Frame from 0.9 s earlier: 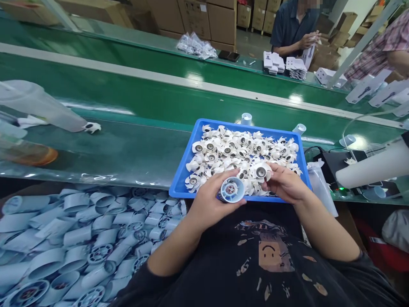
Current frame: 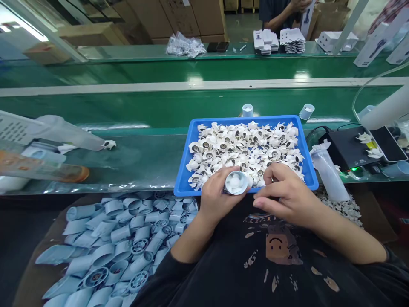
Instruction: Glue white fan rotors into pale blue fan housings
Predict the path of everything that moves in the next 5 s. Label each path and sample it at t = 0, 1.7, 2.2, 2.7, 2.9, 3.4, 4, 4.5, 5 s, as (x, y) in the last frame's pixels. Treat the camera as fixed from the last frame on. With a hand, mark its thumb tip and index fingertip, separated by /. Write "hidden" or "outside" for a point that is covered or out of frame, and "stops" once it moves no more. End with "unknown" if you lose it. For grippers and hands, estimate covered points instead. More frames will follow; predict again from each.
white glue dispenser with green cap: (390, 109) (390, 109) (390, 109) (383, 143) (377, 147) hidden outside (383, 117) outside
pale blue fan housing: (236, 183) (217, 112) stops
pale blue fan housing: hidden hidden hidden hidden (230, 182) (292, 210) (293, 205) (286, 195) (224, 162)
right hand: (246, 205)/(245, 193) (277, 203)/(271, 205) outside/(379, 140) outside/(352, 129) outside/(353, 130) unknown

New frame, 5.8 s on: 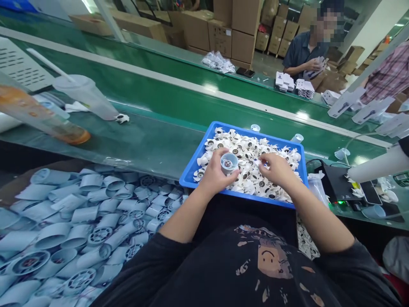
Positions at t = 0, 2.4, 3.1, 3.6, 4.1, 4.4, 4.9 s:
white glue dispenser with green cap: (383, 164) (383, 164) (382, 176) (381, 180) outside (398, 182) (382, 181)
pale blue fan housing: (229, 162) (224, 123) stops
pale blue fan housing: hidden hidden hidden (233, 175) (288, 213) (291, 220) (291, 221)
right hand: (257, 166)/(257, 163) (369, 171)/(381, 168) (374, 181)/(377, 165) (389, 192)/(360, 169) outside/(393, 154) outside/(358, 177) outside/(358, 166)

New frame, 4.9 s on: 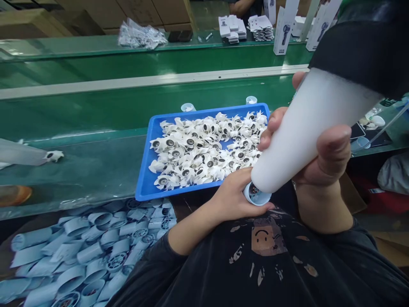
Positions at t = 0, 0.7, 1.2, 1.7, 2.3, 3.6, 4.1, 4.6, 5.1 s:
white glue dispenser with green cap: (320, 111) (352, 123) (334, 66) stops
pale blue fan housing: (258, 193) (190, 160) (197, 164) (198, 166) (197, 165) (209, 194) (211, 187) (217, 175) (224, 172)
white fan rotor: hidden hidden hidden hidden (240, 155) hidden (220, 182) (224, 176) (226, 176)
left hand: (275, 203)/(264, 187) (211, 165)/(200, 150) (214, 169)/(206, 153) (216, 171)/(208, 151) (214, 170)/(205, 151) (222, 189)/(220, 171) (231, 192)/(221, 168) (232, 184)/(227, 161) (233, 178)/(238, 160)

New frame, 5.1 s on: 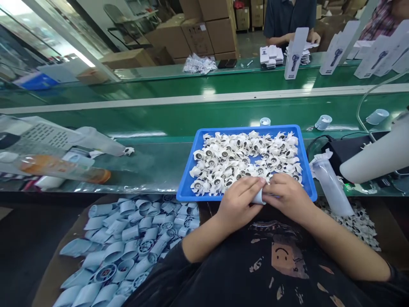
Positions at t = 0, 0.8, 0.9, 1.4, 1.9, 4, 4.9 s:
white glue dispenser with green cap: (380, 156) (380, 156) (380, 156) (380, 156) (380, 156) (405, 168) (396, 141)
pale blue fan housing: (258, 194) (253, 199) (250, 197) (247, 200) (229, 169) (270, 124) (270, 124)
white fan rotor: (256, 196) (259, 196) (255, 194) (249, 196) (230, 165) hidden hidden
left hand: (261, 199)/(269, 183) (263, 208)/(261, 181) (262, 207)/(259, 180) (258, 207)/(253, 181) (234, 171)/(229, 151) unknown
right hand: (261, 194)/(261, 197) (257, 212)/(255, 195) (256, 217)/(254, 196) (253, 224)/(254, 198) (287, 215)/(282, 208) outside/(379, 140) (403, 189)/(327, 151)

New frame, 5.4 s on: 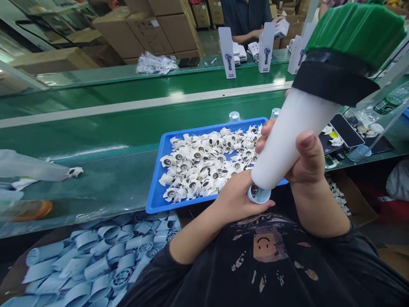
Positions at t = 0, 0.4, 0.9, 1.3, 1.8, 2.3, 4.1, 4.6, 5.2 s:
white glue dispenser with green cap: (307, 107) (338, 120) (335, 80) (335, 80) (335, 80) (335, 80) (335, 80) (325, 111) (333, 122)
pale blue fan housing: (259, 193) (202, 169) (204, 172) (198, 178) (216, 191) (215, 189) (203, 118) stops
white fan rotor: hidden hidden (274, 173) (265, 170) (233, 189) (227, 190) hidden hidden hidden
left hand: (275, 201)/(266, 185) (219, 170)/(209, 157) (220, 176)/(213, 162) (224, 184)/(211, 167) (238, 193)/(236, 178) (231, 187)/(229, 175) unknown
right hand: (304, 129)/(271, 125) (309, 147)/(328, 124) (276, 175)/(272, 175) (264, 174)/(259, 170) (236, 191)/(232, 184) (225, 192)/(223, 187) (296, 153)/(308, 143) (315, 123)/(326, 110) (321, 135)/(336, 111)

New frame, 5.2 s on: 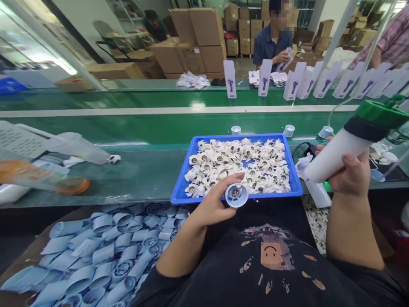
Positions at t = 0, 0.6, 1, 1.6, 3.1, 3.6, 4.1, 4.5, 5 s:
white glue dispenser with green cap: (348, 143) (344, 140) (335, 146) (327, 141) hidden hidden (339, 150) (327, 144) (335, 144)
pale blue fan housing: (236, 195) (266, 208) (271, 208) (274, 202) (202, 164) (203, 167) (260, 188) (271, 199) (263, 190)
left hand: (236, 205)/(241, 183) (278, 228)/(276, 190) (286, 228)/(282, 194) (289, 219)/(283, 189) (196, 162)/(231, 149) (196, 168)/(232, 152) (263, 201)/(267, 176) (287, 211)/(281, 190) (273, 203)/(270, 179)

